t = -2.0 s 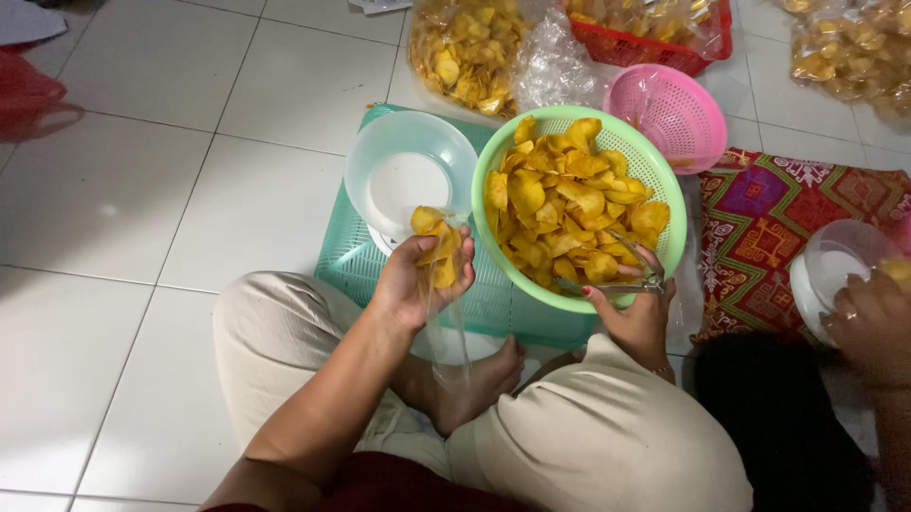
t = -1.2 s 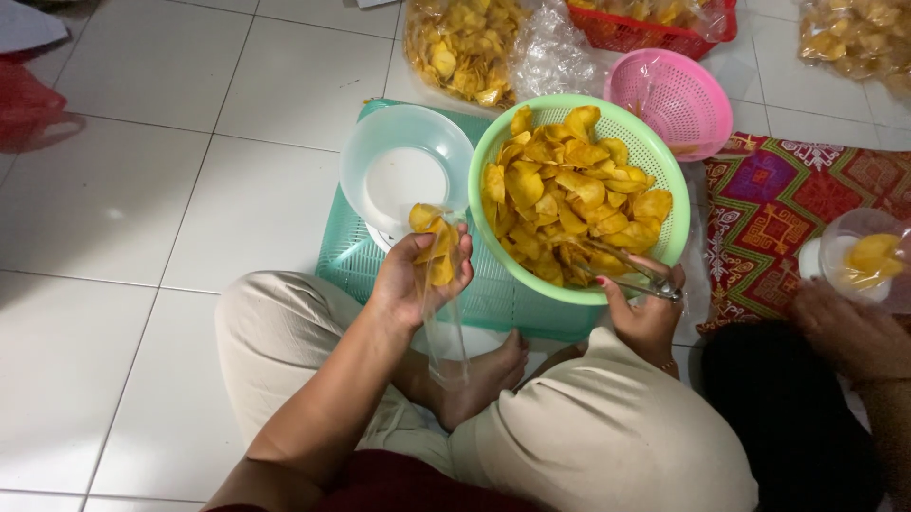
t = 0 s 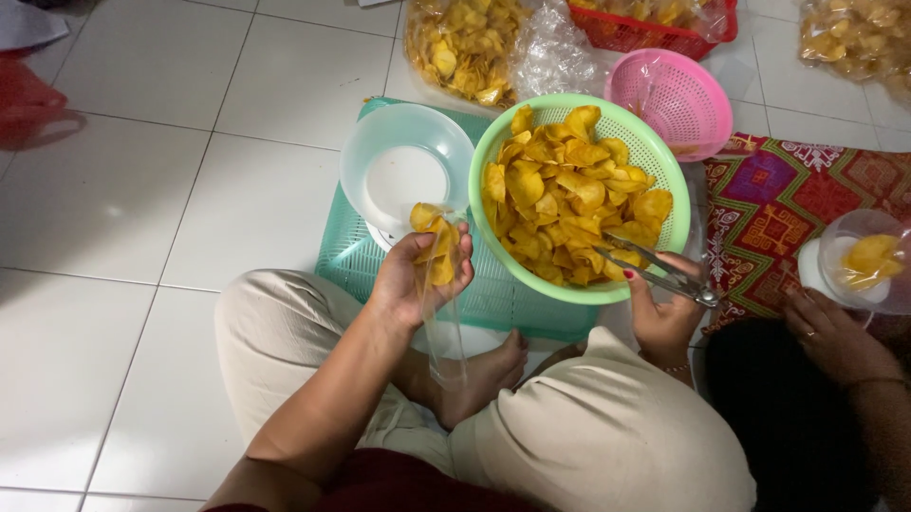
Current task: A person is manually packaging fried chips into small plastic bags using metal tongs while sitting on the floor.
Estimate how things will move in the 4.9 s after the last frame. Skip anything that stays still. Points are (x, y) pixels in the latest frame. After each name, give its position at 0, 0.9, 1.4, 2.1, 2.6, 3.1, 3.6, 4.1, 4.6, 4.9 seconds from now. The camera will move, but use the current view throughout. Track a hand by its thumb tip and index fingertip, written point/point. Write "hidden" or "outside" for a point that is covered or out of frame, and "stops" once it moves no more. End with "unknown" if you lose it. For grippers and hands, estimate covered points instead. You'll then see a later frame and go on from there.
metal tongs: (659, 270) (652, 268) (646, 266) (644, 267) (645, 268) (626, 269) (632, 267) (630, 264) (632, 269) (640, 265)
right hand: (624, 271)/(657, 256) (607, 274)/(664, 239) (605, 276)/(660, 247) (598, 275)/(655, 241) (594, 274)/(652, 240) (580, 287)/(634, 240) (586, 284)/(645, 238) (591, 281)/(644, 237) (588, 277)/(642, 236) (595, 272)/(653, 240)

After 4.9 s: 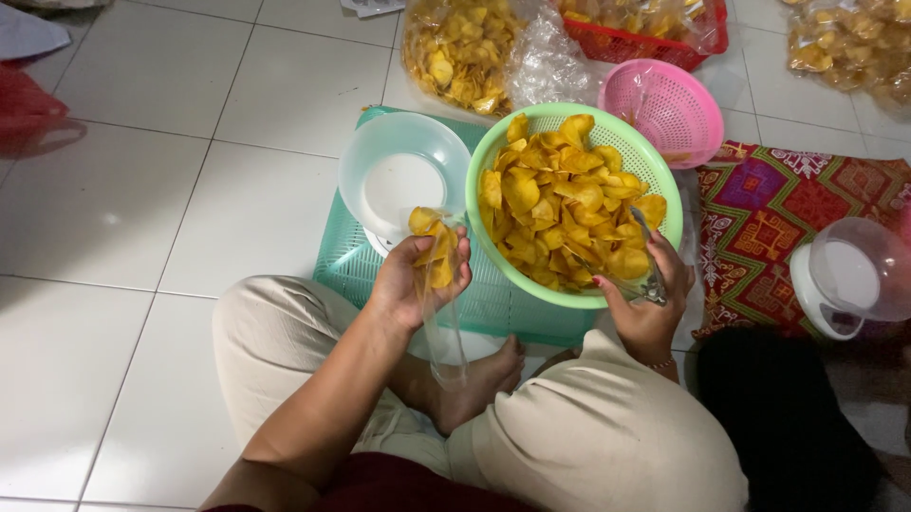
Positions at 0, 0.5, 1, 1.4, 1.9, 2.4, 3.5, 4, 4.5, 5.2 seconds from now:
metal tongs: (635, 267) (657, 274) (653, 272) (632, 269) (628, 274) (632, 274) (634, 272) (635, 277) (662, 277) (656, 276)
right hand: (591, 274)/(647, 243) (607, 272)/(673, 244) (608, 270)/(672, 241) (589, 275)/(641, 239) (581, 283)/(635, 242) (590, 281)/(641, 244) (592, 277)/(630, 247) (602, 275)/(628, 262) (631, 273)/(665, 259) (620, 276)/(655, 267)

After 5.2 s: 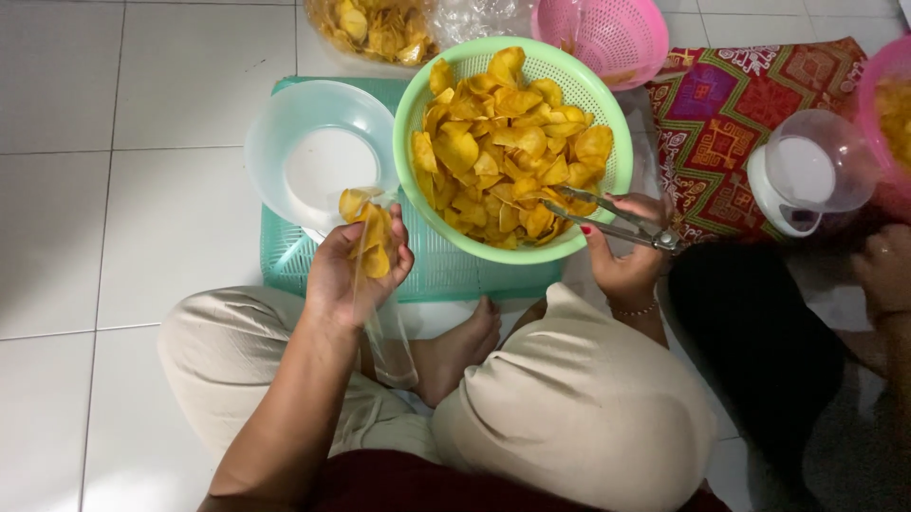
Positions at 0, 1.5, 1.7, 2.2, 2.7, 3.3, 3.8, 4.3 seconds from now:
metal tongs: (612, 219) (607, 226) (625, 224) (601, 209) (618, 204) (602, 212) (603, 198) (607, 215)
right hand: (574, 225)/(611, 208) (578, 222)/(602, 215) (598, 220)/(620, 213) (576, 210)/(604, 196) (589, 214)/(622, 193) (583, 220)/(595, 200) (589, 194)/(606, 188) (577, 220)/(597, 205)

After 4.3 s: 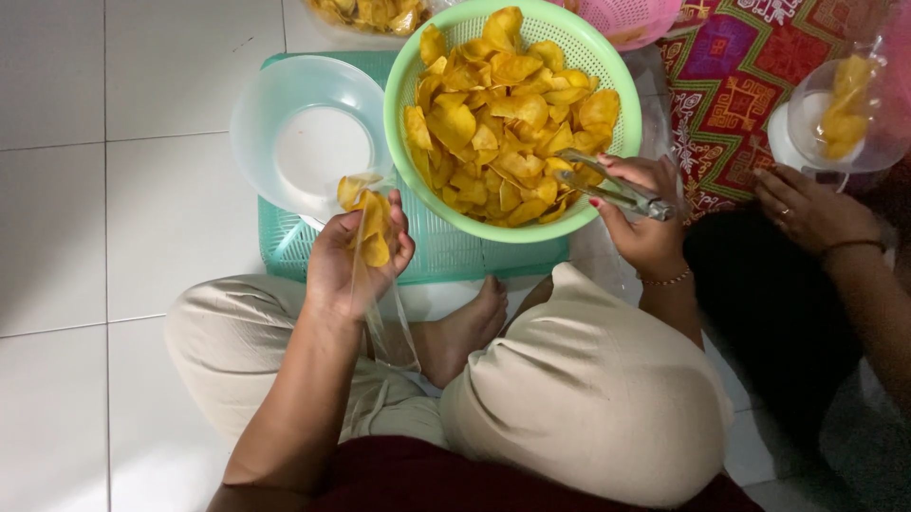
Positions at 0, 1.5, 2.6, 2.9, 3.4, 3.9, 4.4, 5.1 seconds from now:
metal tongs: (616, 186) (621, 245) (570, 251) (680, 211) (664, 183) (691, 192) (738, 207) (725, 196)
small clear plastic bag of chips: (373, 247) (384, 214) (396, 213) (372, 202) (368, 199) (354, 184) (338, 193) (341, 198)
yellow fried chip: hidden (457, 239) (411, 219) hidden hidden hidden hidden hidden
left hand: (359, 214)/(376, 191) (325, 202)/(352, 174) (387, 214)/(373, 189) (348, 195)/(360, 169) (349, 181)/(375, 174) (329, 169)/(362, 165) (305, 188)/(351, 178) (282, 225)/(326, 224)
right hand: (584, 193)/(605, 175) (589, 263)/(609, 234) (547, 280)/(566, 241) (670, 252)/(703, 191) (668, 214)/(688, 155) (707, 221)/(721, 164) (756, 238)/(762, 179) (725, 225)/(742, 174)

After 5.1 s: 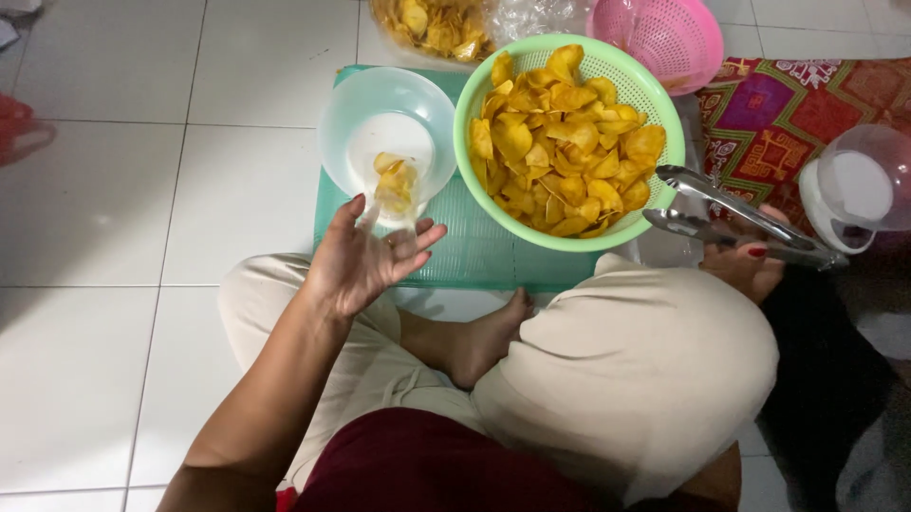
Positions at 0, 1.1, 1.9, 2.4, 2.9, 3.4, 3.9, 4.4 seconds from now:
metal tongs: (743, 225) (847, 204) (591, 173) (747, 202) (664, 208) (621, 179) (565, 141) (517, 121)
left hand: (364, 192)/(391, 203) (377, 293)/(360, 211) (397, 270)/(350, 213) (281, 230)/(313, 224) (343, 228)/(325, 215) (326, 240)/(319, 223) (347, 241)/(336, 242) (367, 265)/(344, 245)
right hand: (742, 247)/(758, 209) (892, 267)/(873, 209) (564, 178)/(594, 160) (797, 227)/(752, 197) (679, 209)/(653, 189) (744, 236)/(703, 216) (539, 145)/(566, 130) (496, 122)/(511, 108)

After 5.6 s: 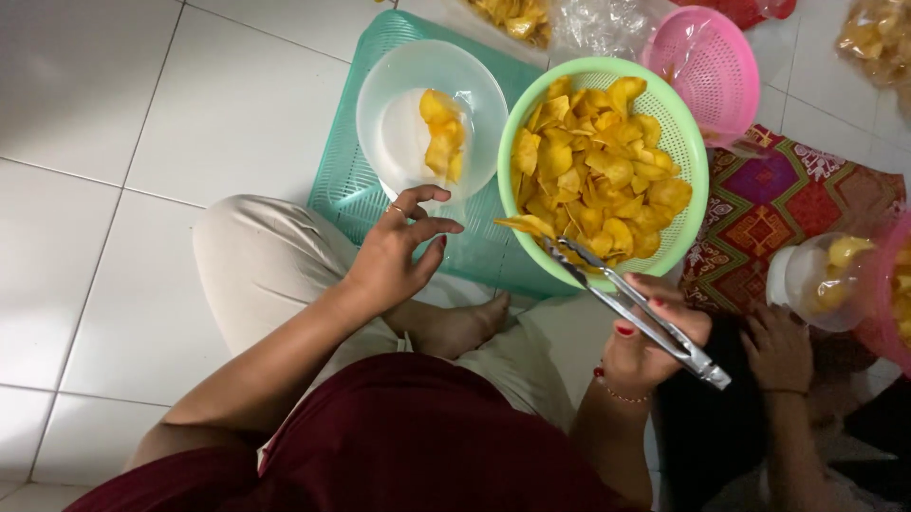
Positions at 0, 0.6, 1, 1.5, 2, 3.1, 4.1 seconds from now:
metal tongs: (636, 311) (499, 329) (484, 295) (490, 304) (516, 267) outside (644, 281)
small clear plastic bag of chips: (444, 148) (446, 148) (453, 161) (448, 164) (439, 157) (807, 59) (740, 128)
yellow fried chip: (525, 225) (448, 239) (453, 208) (452, 200) hidden hidden hidden
left hand: (439, 240)/(459, 232) (436, 286)/(432, 260) (449, 264)/(455, 280) (441, 261)/(449, 273) (428, 247)/(433, 252) (418, 220)/(425, 224) (442, 226)/(444, 233)
right hand: (619, 324)/(659, 309) (482, 331)/(493, 331) (464, 297)/(480, 288) (472, 312)/(491, 303) (495, 280)/(504, 244) (903, 48)/outside (621, 232)/(622, 239)

